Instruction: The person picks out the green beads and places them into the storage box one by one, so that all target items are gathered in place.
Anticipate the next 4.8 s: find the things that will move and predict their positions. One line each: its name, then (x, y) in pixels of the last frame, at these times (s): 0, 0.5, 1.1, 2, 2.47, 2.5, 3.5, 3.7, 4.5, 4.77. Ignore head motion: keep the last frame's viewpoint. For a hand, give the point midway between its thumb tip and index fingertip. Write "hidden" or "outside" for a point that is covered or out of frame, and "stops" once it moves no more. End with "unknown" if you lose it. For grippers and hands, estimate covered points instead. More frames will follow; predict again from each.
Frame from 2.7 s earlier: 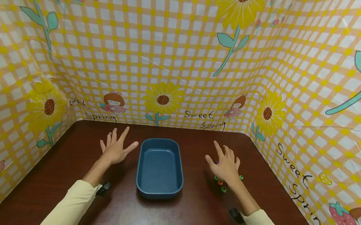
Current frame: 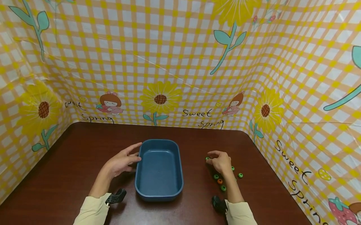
green bead: (207, 159) (207, 160) (206, 161) (192, 153) (181, 154) (181, 154) (176, 158) (175, 159) stops
right hand: (217, 156) (217, 159) (216, 160) (200, 153) (190, 153) (190, 153) (184, 157) stops

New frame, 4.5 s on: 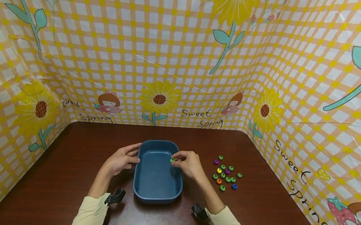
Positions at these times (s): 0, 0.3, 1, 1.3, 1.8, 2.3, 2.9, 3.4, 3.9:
right hand: (182, 159) (182, 159) (181, 159) (182, 159) (182, 159) (185, 156) (205, 146) (218, 144) (223, 146)

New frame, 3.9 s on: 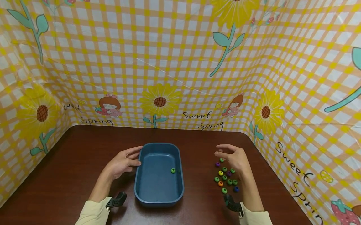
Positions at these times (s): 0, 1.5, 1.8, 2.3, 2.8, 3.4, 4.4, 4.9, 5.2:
green bead: (225, 191) (225, 191) (224, 190) (225, 192) (224, 192) (208, 176) (181, 161) (172, 160) (170, 161)
right hand: (224, 148) (230, 183) (233, 189) (233, 191) (233, 191) (217, 176) (191, 161) (181, 160) (179, 161)

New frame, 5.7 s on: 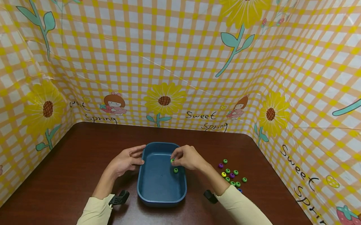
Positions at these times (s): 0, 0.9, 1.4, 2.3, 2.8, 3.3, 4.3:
right hand: (181, 161) (181, 161) (185, 160) (218, 169) (225, 176) (226, 181) (226, 180)

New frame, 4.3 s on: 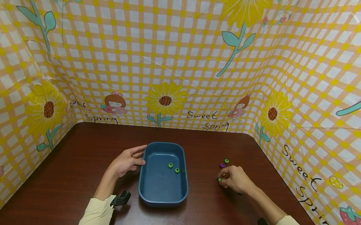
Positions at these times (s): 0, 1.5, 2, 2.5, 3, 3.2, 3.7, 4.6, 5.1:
green bead: (220, 179) (196, 158) (185, 155) (173, 158) (170, 162) (170, 162) (170, 164) stops
right hand: (228, 180) (204, 158) (193, 155) (182, 158) (179, 161) (179, 162) (179, 164) stops

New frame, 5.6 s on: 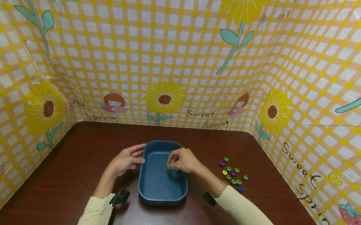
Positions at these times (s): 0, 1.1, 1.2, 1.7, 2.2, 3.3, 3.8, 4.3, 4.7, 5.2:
right hand: (178, 164) (179, 162) (180, 161) (194, 158) (211, 161) (244, 173) (252, 173) (252, 175) stops

